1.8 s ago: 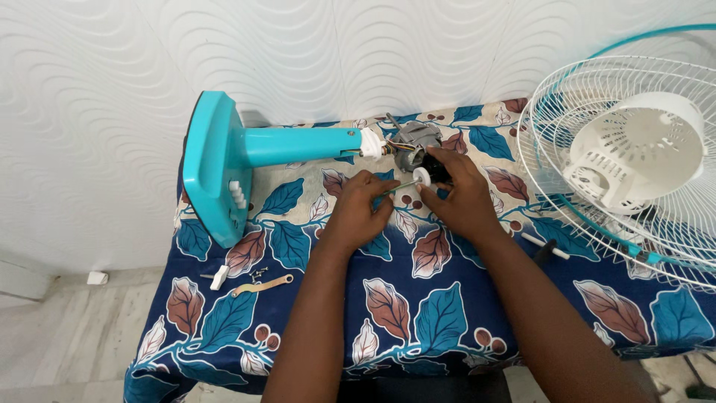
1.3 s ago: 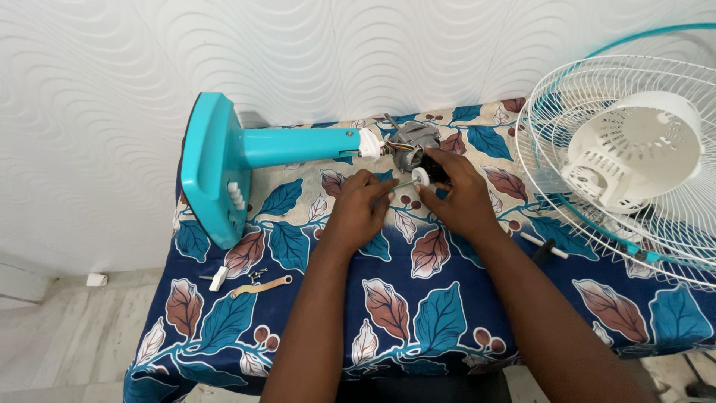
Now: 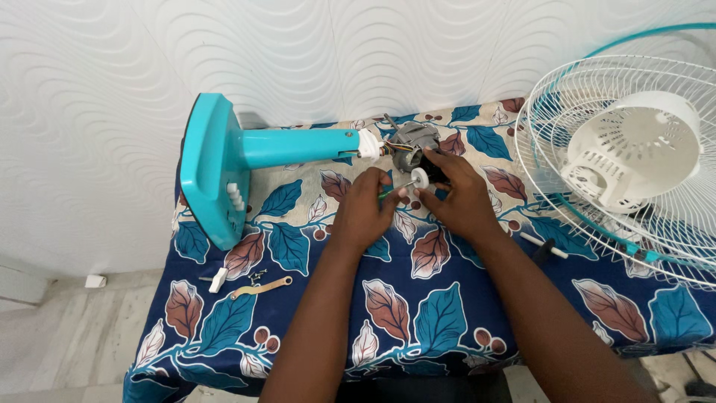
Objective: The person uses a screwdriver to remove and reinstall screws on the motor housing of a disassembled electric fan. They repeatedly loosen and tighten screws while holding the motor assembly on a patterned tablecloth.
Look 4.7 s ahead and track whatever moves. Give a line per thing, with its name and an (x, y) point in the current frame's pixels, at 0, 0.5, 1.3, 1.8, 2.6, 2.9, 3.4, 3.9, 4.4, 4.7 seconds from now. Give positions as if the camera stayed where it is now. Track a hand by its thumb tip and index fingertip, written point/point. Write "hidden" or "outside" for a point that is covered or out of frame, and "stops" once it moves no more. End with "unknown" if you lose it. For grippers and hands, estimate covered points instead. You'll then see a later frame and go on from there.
green-handled screwdriver: (388, 193) (396, 188) (390, 194) (399, 189) (391, 195) (400, 190) (388, 201) (411, 207) (455, 173) (456, 167)
left hand: (403, 190)/(385, 186) (396, 181)/(385, 189) (403, 192)/(388, 187) (398, 183)/(393, 188) (405, 192)/(396, 187) (405, 191)/(399, 201) (409, 192)/(398, 191) (400, 184)/(392, 188) (400, 196)/(392, 184) (418, 207)/(413, 179)
right hand: (419, 194)/(427, 148) (419, 197)/(426, 148) (421, 196)/(427, 148) (420, 196)/(426, 148) (419, 197)/(425, 149) (419, 197)/(426, 149) (415, 197)/(425, 150) (403, 216)/(404, 193) (451, 176)/(457, 165) (456, 170)/(457, 168)

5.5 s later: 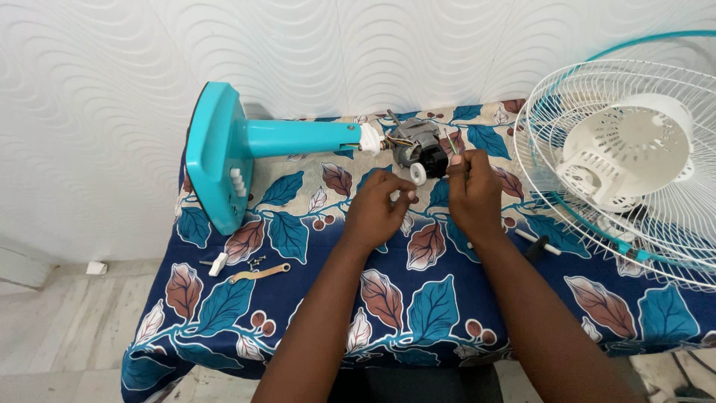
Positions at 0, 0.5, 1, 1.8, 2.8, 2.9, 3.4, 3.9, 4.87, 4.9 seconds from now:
green-handled screwdriver: (455, 151) (500, 139) (451, 156) (382, 201) (376, 194) (375, 194) (376, 195) (414, 176) (454, 138) (454, 138)
flat metal link arm: (260, 274) (260, 274) (260, 274) (260, 274) (260, 271) (259, 271) (262, 272) (318, 240) (393, 157) (392, 157)
left hand: (413, 195)/(411, 188) (393, 188)/(396, 178) (399, 207)/(399, 194) (353, 239)/(365, 228) (228, 273)/(220, 270) (233, 279)/(220, 273) (237, 281)/(228, 278) (305, 222)/(301, 214) (394, 176)/(392, 170) (392, 176)/(390, 171)
right hand: (454, 157)/(458, 165) (499, 143)/(489, 150) (450, 162)/(447, 179) (382, 208)/(392, 200) (378, 200)/(391, 198) (378, 199)/(391, 198) (377, 200)/(391, 201) (400, 168)/(408, 178) (450, 144)/(444, 164) (450, 145)/(443, 164)

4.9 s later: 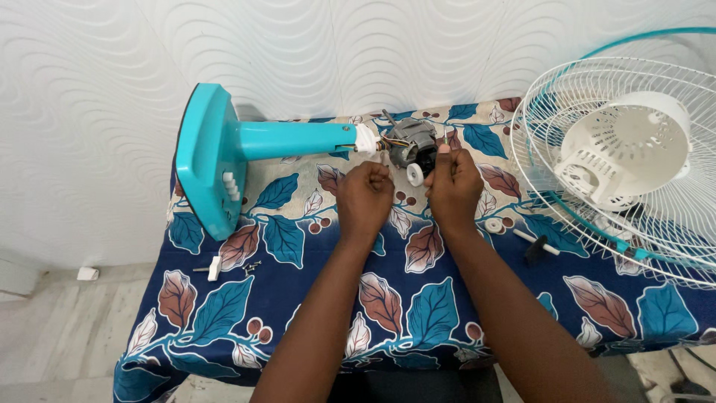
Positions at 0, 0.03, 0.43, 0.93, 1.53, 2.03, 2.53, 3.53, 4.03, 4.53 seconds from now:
green-handled screwdriver: (445, 141) (445, 141) (443, 142) (442, 143) (437, 143) (437, 144) (407, 167) (377, 208) (385, 218) (385, 218)
flat metal link arm: (385, 160) (383, 160) (377, 166) (351, 169) (297, 225) (290, 225) hidden hidden (255, 221) (255, 221)
left hand: (386, 179)/(384, 173) (384, 180)/(382, 174) (371, 178)/(367, 175) (334, 163)/(329, 158) (308, 195)/(311, 193) (294, 184)/(301, 175) (298, 197)/(299, 184) (304, 194)/(300, 192) (312, 195)/(304, 199) (316, 198)/(303, 203)
right hand: (441, 147)/(435, 166) (441, 147)/(435, 167) (439, 147)/(434, 168) (438, 149)/(433, 167) (434, 151)/(431, 168) (434, 152)/(430, 169) (400, 166)/(408, 178) (375, 213)/(385, 200) (390, 203)/(400, 203) (396, 215)/(403, 206)

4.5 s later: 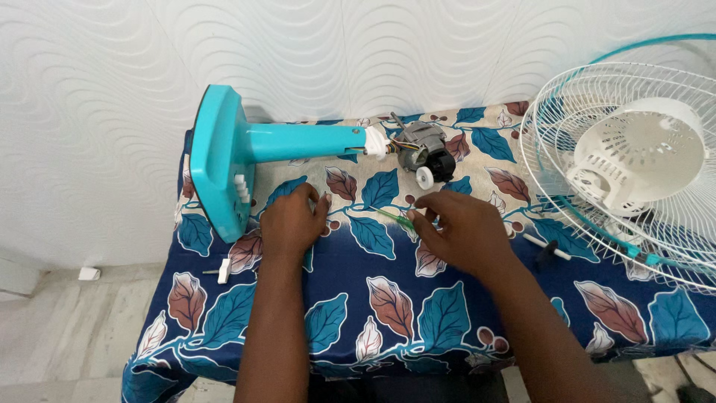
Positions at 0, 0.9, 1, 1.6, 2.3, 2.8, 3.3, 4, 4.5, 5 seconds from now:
green-handled screwdriver: (403, 222) (395, 210) (397, 220) (453, 160) (421, 193) (410, 179) (409, 181) (410, 181) (405, 184) (404, 189)
left hand: (328, 198)/(315, 203) (360, 201)/(344, 192) (363, 200)/(348, 194) (413, 185)/(406, 169) (404, 167)/(413, 178) (398, 193)/(410, 177) (396, 192)/(406, 179) (399, 188)/(408, 179) (405, 185)/(402, 178) (411, 189)/(404, 181)
right hand: (412, 217)/(418, 208) (392, 212)/(381, 202) (396, 205)/(386, 200) (438, 159)/(450, 152) (417, 199)/(412, 176) (436, 182)/(453, 139) (424, 194)/(453, 142) stops

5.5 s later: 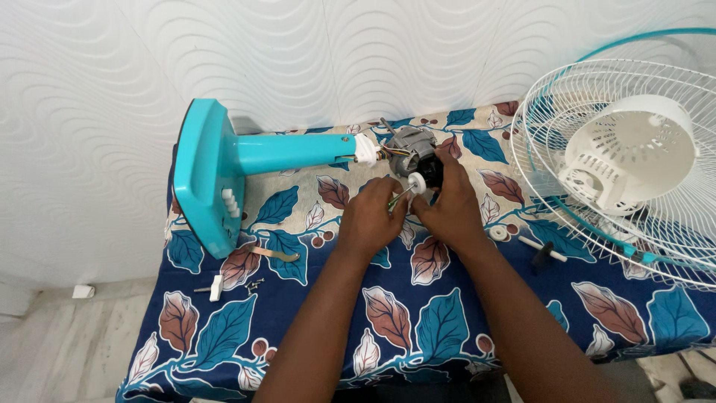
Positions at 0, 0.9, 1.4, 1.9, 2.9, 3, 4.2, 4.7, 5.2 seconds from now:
green-handled screwdriver: (394, 201) (405, 194) stops

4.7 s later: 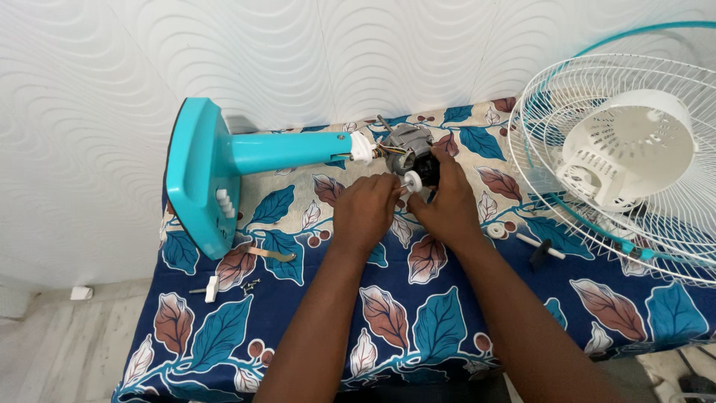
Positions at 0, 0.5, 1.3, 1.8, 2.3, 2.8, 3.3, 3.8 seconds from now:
green-handled screwdriver: (401, 187) (398, 190) (401, 187) (401, 187) (401, 187) (400, 187) (397, 189) (380, 182)
grey and black fan motor: (412, 153) (413, 153) (411, 153) (411, 153) (412, 152) (413, 152) (414, 152) (397, 158)
left hand: (401, 191)/(394, 185) (400, 195)/(392, 184) (403, 197)/(394, 190) (401, 194)/(393, 191) (399, 196)/(394, 188) (396, 195)/(395, 186) (409, 194)/(398, 181) (390, 194)/(378, 167)
right hand: (414, 196)/(435, 148) (414, 195)/(436, 148) (414, 195)/(435, 148) (413, 196)/(435, 148) (414, 196)/(436, 149) (413, 196)/(436, 147) (431, 173)/(437, 152) (409, 195)/(404, 181)

